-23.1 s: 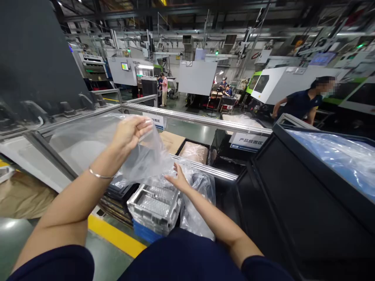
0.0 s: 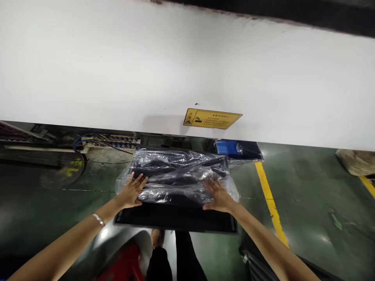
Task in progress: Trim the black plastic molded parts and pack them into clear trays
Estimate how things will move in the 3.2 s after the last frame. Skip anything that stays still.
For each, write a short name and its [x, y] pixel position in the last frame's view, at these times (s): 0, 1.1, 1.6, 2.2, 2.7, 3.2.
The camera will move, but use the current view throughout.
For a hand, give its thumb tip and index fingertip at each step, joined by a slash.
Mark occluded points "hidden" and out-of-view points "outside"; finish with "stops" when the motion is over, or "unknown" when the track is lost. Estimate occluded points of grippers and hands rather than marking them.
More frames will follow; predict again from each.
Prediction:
clear plastic liner bag: [178, 178] [170, 198] [175, 197] [182, 196] [178, 195] [176, 192]
left hand: [141, 199]/[146, 183] [123, 169]/[123, 174] unknown

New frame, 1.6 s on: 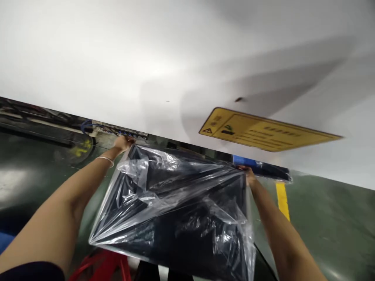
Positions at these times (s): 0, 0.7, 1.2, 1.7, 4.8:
clear plastic liner bag: [172, 209] [182, 215] [177, 208] [176, 200] hidden
clear bag of divider sheets: [262, 169] [262, 169] [262, 169] [262, 169] [167, 202]

